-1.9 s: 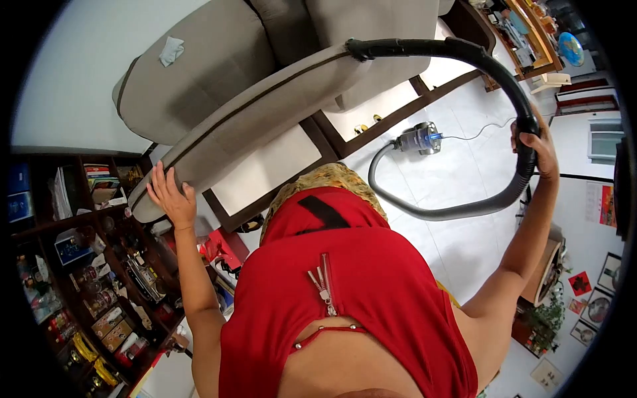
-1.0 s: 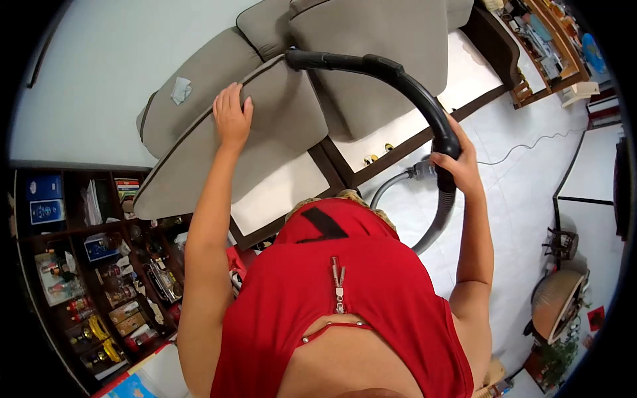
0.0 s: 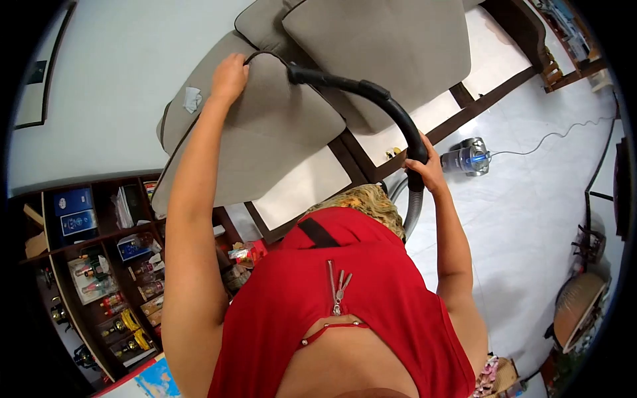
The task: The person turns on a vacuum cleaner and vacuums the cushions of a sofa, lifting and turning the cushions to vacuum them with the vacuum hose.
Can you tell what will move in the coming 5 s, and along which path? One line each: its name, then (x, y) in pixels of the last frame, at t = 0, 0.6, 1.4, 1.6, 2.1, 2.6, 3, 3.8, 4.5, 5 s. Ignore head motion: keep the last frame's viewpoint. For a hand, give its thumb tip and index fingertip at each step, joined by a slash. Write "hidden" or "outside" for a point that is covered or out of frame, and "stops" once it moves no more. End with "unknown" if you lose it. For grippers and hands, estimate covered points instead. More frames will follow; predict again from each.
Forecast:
gray sofa seat cushion: (259, 134) (266, 133) (220, 153) (226, 157) (212, 170) (214, 159) (222, 150) (223, 162) (214, 203) (213, 201)
vacuum hose with black handle and nozzle: (386, 102) (392, 113) (371, 102) (326, 108) (168, 173) (267, 122) (197, 135) (194, 103) (150, 166) (114, 169)
left hand: (246, 66)/(243, 62) (251, 59)/(252, 55) (104, 168)/(100, 165) (126, 177)/(122, 174) (125, 177)/(123, 173) (123, 164)/(126, 162) (127, 138)/(126, 149) (130, 187)/(131, 188) (137, 222)/(138, 220) (126, 227)/(138, 212)
right hand: (407, 162)/(411, 132) (409, 164)/(412, 135) (415, 193)/(418, 137) (382, 201)/(386, 136) (237, 224)/(195, 166) (334, 202)/(325, 138) (272, 216)/(249, 140) (260, 167)/(242, 94) (189, 196)/(167, 145) (154, 205)/(129, 147)

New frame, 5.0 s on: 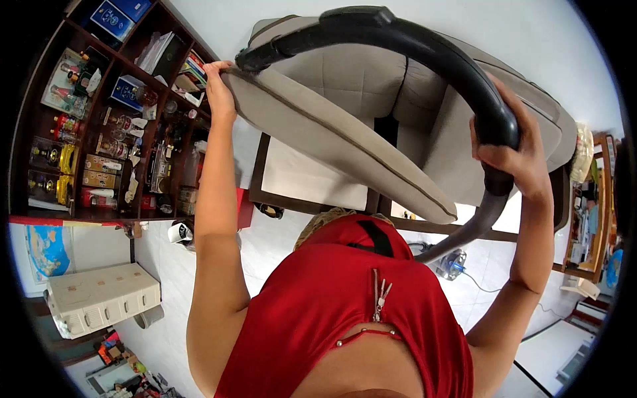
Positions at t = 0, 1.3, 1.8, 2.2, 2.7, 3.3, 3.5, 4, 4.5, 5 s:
gray sofa seat cushion: (330, 142) (337, 122) (318, 112) (317, 109) (318, 110) (319, 107) (322, 103) (323, 98) (315, 92) (315, 92)
vacuum hose with black handle and nozzle: (423, 45) (477, 127) (470, 136) (475, 140) (401, 99) (457, 149) (421, 122) (427, 103) (316, 101) (318, 91)
left hand: (204, 65)/(230, 67) (266, 37)/(257, 26) (295, 63)/(289, 54) (300, 62)/(290, 52) (296, 58)/(294, 51) (300, 58)/(296, 48) (302, 60)/(299, 45) (290, 114)/(285, 98) (303, 99)/(327, 98) (306, 65)/(303, 70)
right hand: (484, 154)/(476, 78) (501, 201)/(502, 157) (487, 198)/(491, 163) (493, 212)/(502, 171) (429, 170)/(436, 112) (468, 234)/(486, 185) (435, 206)/(453, 150) (436, 159)/(449, 121) (331, 137)/(330, 96) (330, 113)/(330, 84)

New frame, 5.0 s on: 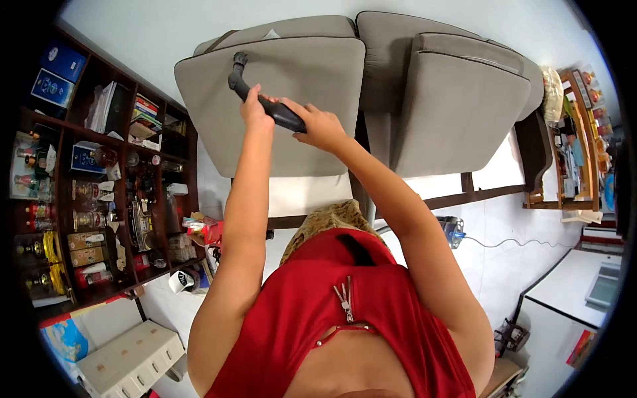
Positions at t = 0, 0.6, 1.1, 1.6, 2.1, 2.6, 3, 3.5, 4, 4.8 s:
vacuum hose with black handle and nozzle: (279, 112) (365, 129) (331, 123) (317, 168) (248, 160) (242, 123) (304, 119) (383, 140) (255, 147) (289, 128)
left hand: (258, 87)/(256, 92) (341, 98)/(340, 104) (319, 80)/(310, 83) (317, 131)/(303, 130) (223, 131)/(221, 134) (213, 107)/(213, 110) (273, 99)/(269, 103) (362, 107)/(359, 112) (221, 126)/(222, 132) (259, 114)/(258, 117)
right hand: (298, 133)/(290, 102) (386, 153)/(391, 135) (340, 160)/(350, 145) (316, 201)/(323, 197) (275, 183)/(284, 168) (261, 139)/(269, 123) (325, 138)/(334, 122) (396, 167)/(408, 156) (278, 165)/(285, 147) (311, 145)/(320, 128)

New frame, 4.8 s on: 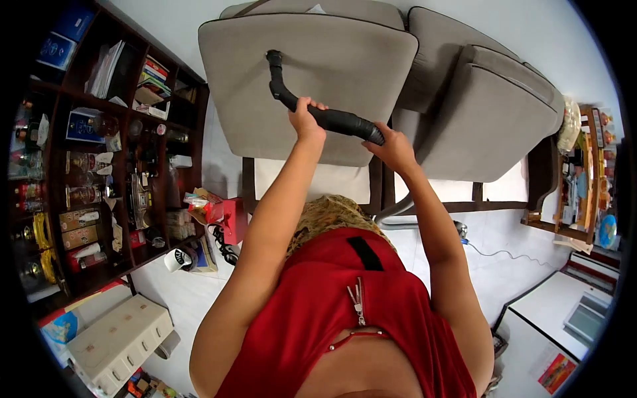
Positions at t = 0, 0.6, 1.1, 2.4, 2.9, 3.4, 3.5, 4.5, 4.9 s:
vacuum hose with black handle and nozzle: (341, 121) (426, 152) (436, 173) (295, 140) (306, 120) (385, 139) (408, 149) (260, 137) (313, 136)
left hand: (308, 98)/(305, 101) (407, 120)/(398, 120) (421, 137)/(415, 138) (254, 116)/(254, 121) (271, 100)/(269, 104) (354, 111)/(349, 114) (380, 118)/(375, 120) (232, 115)/(230, 120) (283, 114)/(279, 117)
right hand: (365, 145)/(375, 127) (441, 175)/(450, 162) (444, 198)/(452, 182) (327, 160)/(332, 142) (332, 139)/(340, 121) (404, 161)/(413, 145) (424, 172)/(431, 157) (310, 174)/(314, 150) (356, 171)/(364, 153)

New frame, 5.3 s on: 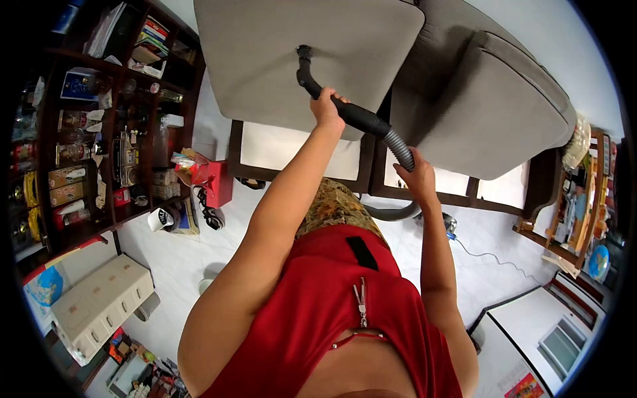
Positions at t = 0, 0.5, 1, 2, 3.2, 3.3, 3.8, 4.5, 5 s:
vacuum hose with black handle and nozzle: (362, 119) (381, 151) (251, 120) (383, 160) (324, 123) (340, 130) (408, 164) (255, 131) (270, 115)
left hand: (333, 89)/(328, 92) (353, 115)/(349, 119) (226, 102)/(225, 107) (359, 128)/(357, 132) (294, 105)/(293, 111) (313, 110)/(312, 115) (387, 134)/(384, 138) (228, 117)/(227, 122) (243, 104)/(243, 109)
right hand: (396, 166)/(408, 149) (415, 194)/(422, 178) (297, 149)/(302, 129) (414, 200)/(423, 185) (365, 153)/(375, 136) (382, 163)/(392, 146) (432, 205)/(441, 193) (298, 153)/(303, 135) (307, 136)/(316, 121)

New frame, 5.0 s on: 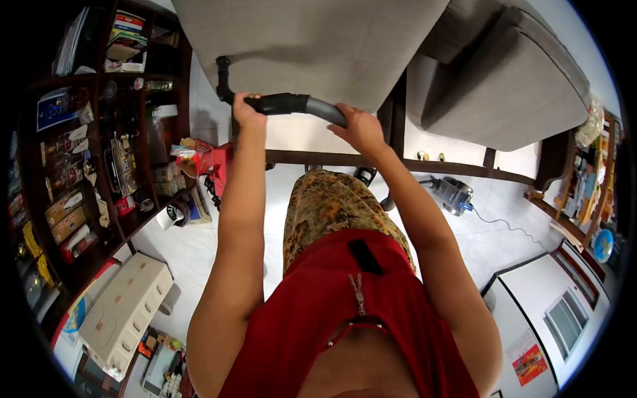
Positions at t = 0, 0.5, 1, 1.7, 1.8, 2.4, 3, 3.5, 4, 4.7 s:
vacuum hose with black handle and nozzle: (281, 103) (393, 130) (432, 164) (424, 163) (425, 167) (416, 158) (418, 157) (412, 175) (415, 159) (263, 135)
left hand: (244, 91)/(245, 97) (360, 106)/(359, 111) (409, 132)/(406, 136) (404, 131)/(400, 133) (406, 135)/(403, 140) (399, 124)/(391, 124) (401, 122)/(396, 123) (392, 141)/(388, 145) (399, 127)/(395, 130) (225, 119)/(226, 126)
right hand: (331, 129)/(340, 109) (433, 166)/(442, 151) (459, 202)/(468, 187) (445, 202)/(453, 190) (448, 204)/(456, 193) (435, 197)/(443, 186) (438, 197)/(447, 187) (436, 211)/(444, 197) (439, 202)/(448, 191) (320, 156)/(323, 133)

